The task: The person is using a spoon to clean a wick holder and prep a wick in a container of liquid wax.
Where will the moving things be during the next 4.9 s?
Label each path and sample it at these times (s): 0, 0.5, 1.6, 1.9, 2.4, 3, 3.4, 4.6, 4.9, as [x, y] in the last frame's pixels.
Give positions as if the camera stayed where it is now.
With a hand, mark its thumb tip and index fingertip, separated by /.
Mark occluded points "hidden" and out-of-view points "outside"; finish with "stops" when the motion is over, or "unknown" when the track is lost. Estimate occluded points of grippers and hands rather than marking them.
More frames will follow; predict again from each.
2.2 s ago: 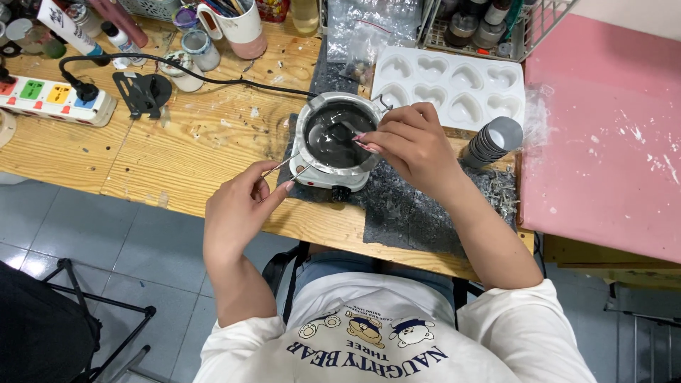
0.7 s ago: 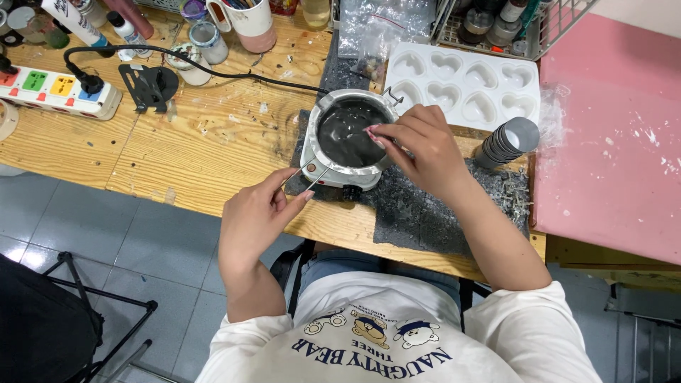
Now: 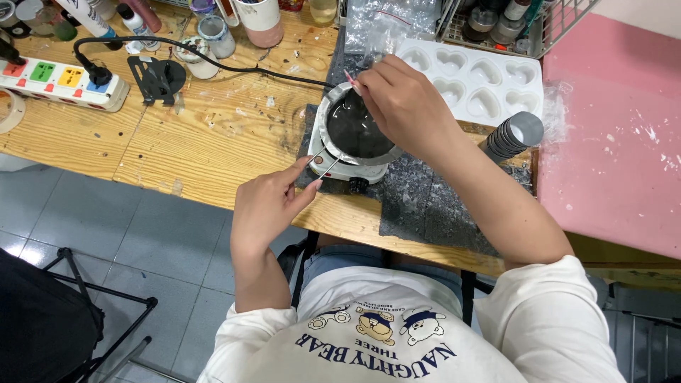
metal spoon: [352, 96] [333, 117] [372, 94] [382, 100] [386, 99] [369, 135] [385, 116] [366, 85] [387, 89]
left hand: [319, 186]/[309, 161] [318, 187]/[308, 163] [314, 184]/[306, 159] [315, 183]/[306, 159] [315, 181]/[304, 158] [318, 181]/[308, 159] [320, 183]/[308, 163] [344, 187]/[367, 207] [310, 173]/[340, 202]
right hand: [359, 88]/[368, 88] [350, 124]/[346, 118] [409, 116]/[386, 106] [427, 119]/[397, 110] [418, 126]/[402, 109] [383, 145]/[384, 131] [407, 141]/[397, 125] [405, 103]/[396, 92] [440, 103]/[431, 95]

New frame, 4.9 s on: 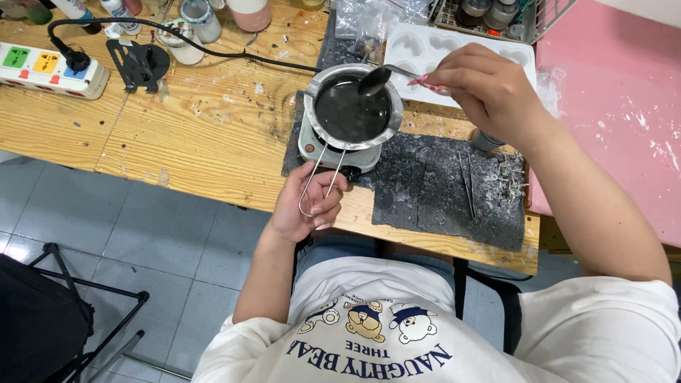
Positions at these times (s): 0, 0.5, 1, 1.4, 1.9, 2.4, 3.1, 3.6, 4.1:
metal spoon: [389, 72] [414, 71] [419, 90] [417, 76] [428, 83] [425, 84] [423, 83] [404, 89] [420, 84]
left hand: [310, 161]/[340, 190] [301, 156]/[312, 186] [307, 159]/[315, 188] [315, 164]/[326, 193] [317, 165]/[331, 194] [323, 167]/[338, 195] [327, 168]/[345, 196] stops
right hand: [443, 87]/[434, 79] [466, 83]/[461, 84] [463, 121]/[462, 120] [457, 114]/[452, 109] [467, 123]/[461, 115] [468, 131]/[455, 120] [451, 133]/[445, 122] [439, 130]/[435, 120] [464, 131]/[453, 119]

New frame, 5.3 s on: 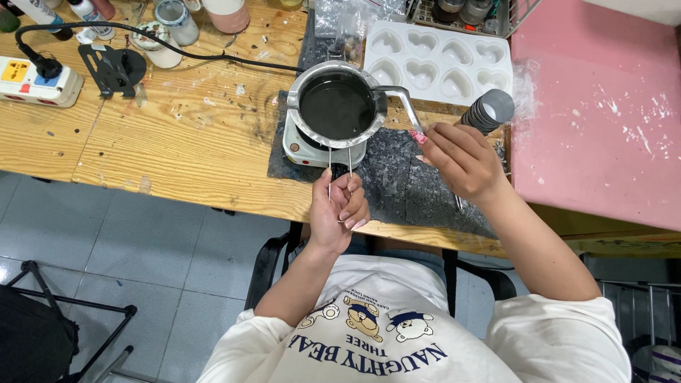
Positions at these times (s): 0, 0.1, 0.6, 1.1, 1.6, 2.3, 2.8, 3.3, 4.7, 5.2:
metal melting pot with wire handle: [336, 104] [336, 104] [337, 104] [337, 104] [338, 103] [337, 102] [335, 100] [336, 95] [336, 99] [350, 94]
metal spoon: [402, 94] [395, 101] [388, 65] [398, 73] [397, 73] [399, 89] [400, 91] [371, 65] [318, 77] [374, 73]
left hand: [325, 167]/[347, 191] [326, 167]/[348, 192] [328, 167]/[351, 191] [326, 166]/[349, 191] [326, 166]/[349, 190] [328, 164]/[350, 189] [333, 163]/[357, 186] [352, 156]/[382, 174] [349, 160]/[378, 177] [312, 158]/[341, 171]
right hand: [420, 148]/[424, 140] [417, 156]/[419, 145] [425, 103]/[418, 92] [448, 99]/[439, 96] [443, 99]/[437, 98] [446, 119]/[441, 116] [442, 126]/[434, 119] [408, 91]/[403, 81] [319, 57]/[327, 57] [387, 60]/[392, 59]

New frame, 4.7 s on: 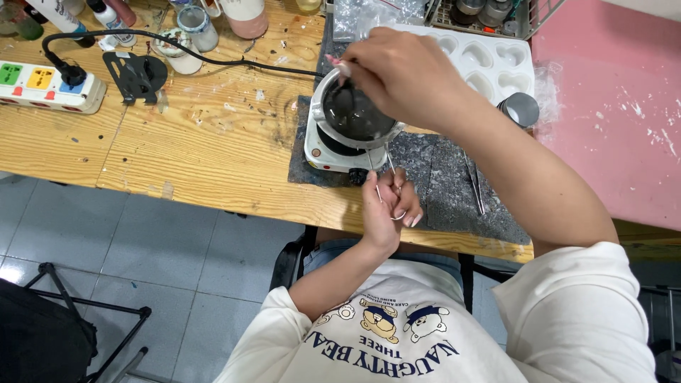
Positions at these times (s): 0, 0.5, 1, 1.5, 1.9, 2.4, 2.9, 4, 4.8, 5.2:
metal melting pot with wire handle: [356, 109] [370, 103] [363, 99] [360, 106] [368, 103] [370, 107] [367, 105] [369, 102] stops
metal spoon: [344, 89] [398, 84] [369, 69] [353, 108] [394, 87] [383, 77] [397, 91] [395, 74] [397, 95] [389, 84]
left hand: [368, 169]/[397, 187] [332, 167]/[360, 179] [289, 128]/[292, 126] [291, 131]/[294, 129] [316, 171]/[325, 165] [378, 167]/[392, 182] [392, 162]/[406, 177] [398, 159]/[416, 172] [395, 158]/[414, 171] [406, 152]/[424, 165]
right hand: [346, 70]/[353, 70] [411, 71]/[416, 70] [370, 45]/[378, 47] [357, 98]/[351, 91] [401, 63]/[397, 77] [416, 96]/[401, 83] [439, 103]/[418, 93] [445, 107]/[412, 90] [434, 132]/[410, 109] [410, 109]/[406, 93]

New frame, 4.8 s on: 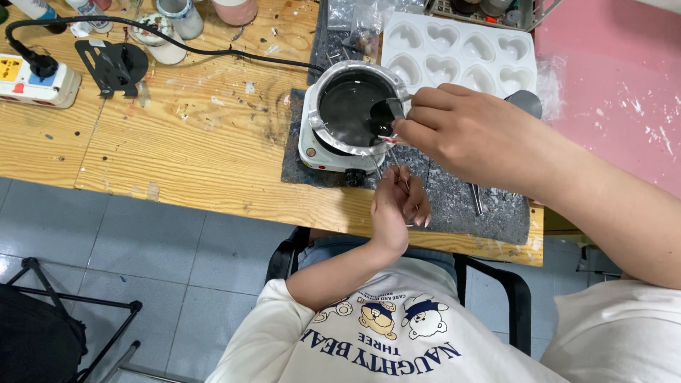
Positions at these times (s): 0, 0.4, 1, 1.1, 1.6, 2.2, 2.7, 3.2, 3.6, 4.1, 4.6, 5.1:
metal melting pot with wire handle: [359, 109] [361, 107] [368, 101] [367, 101] [367, 102] [368, 102] [370, 101] [372, 102] [368, 100] [370, 99] [369, 98] [370, 108]
metal spoon: [389, 110] [382, 98] [402, 85] [401, 89] [395, 78] [394, 89] [394, 109] [393, 83] [405, 92] [408, 86] [389, 115] [406, 96]
left hand: [387, 169]/[407, 183] [399, 163]/[418, 177] [421, 143]/[444, 150] [419, 141]/[444, 151] [420, 140]/[445, 150] [420, 141]/[446, 152] [419, 142]/[445, 155] [423, 143]/[443, 154] [417, 143]/[448, 154] [421, 147]/[450, 156] [419, 147]/[442, 142] [397, 169]/[415, 181]
right hand: [428, 150]/[403, 125] [404, 125]/[399, 108] [455, 124]/[418, 103] [454, 126]/[417, 104] [449, 119]/[407, 102] [446, 125]/[404, 107] [438, 141]/[412, 120] [417, 93]/[416, 79] [438, 141]/[415, 113] [438, 135]/[414, 102] [411, 114]/[413, 110] [418, 93]/[415, 92]

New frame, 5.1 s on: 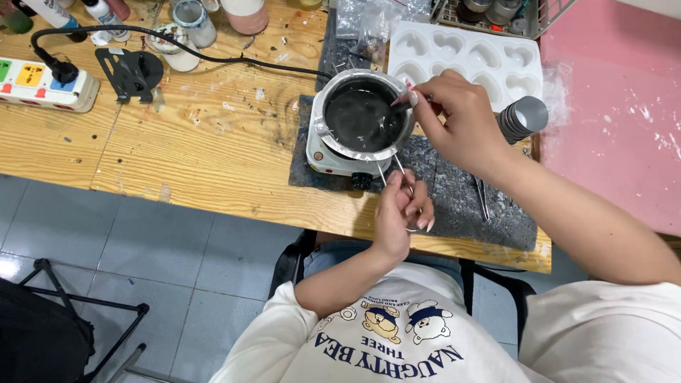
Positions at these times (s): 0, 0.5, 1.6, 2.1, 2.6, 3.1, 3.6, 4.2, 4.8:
metal spoon: [397, 103] [397, 119] [400, 116] [397, 119] [399, 124] [395, 117] [392, 118] [383, 129] [382, 131]
left hand: [391, 174]/[409, 186] [385, 189]/[398, 201] [378, 195]/[390, 204] [376, 197]/[389, 205] [377, 198]/[388, 206] [374, 199]/[387, 207] [374, 198]/[385, 207] [366, 198]/[379, 208] [364, 198]/[379, 209]
right hand: [409, 100]/[406, 99] [437, 94]/[421, 103] [438, 102]/[422, 105] [416, 136]/[411, 125] [432, 100]/[416, 111] [435, 105]/[421, 109] [412, 128]/[410, 121] [427, 104]/[411, 112] [425, 125]/[414, 124]

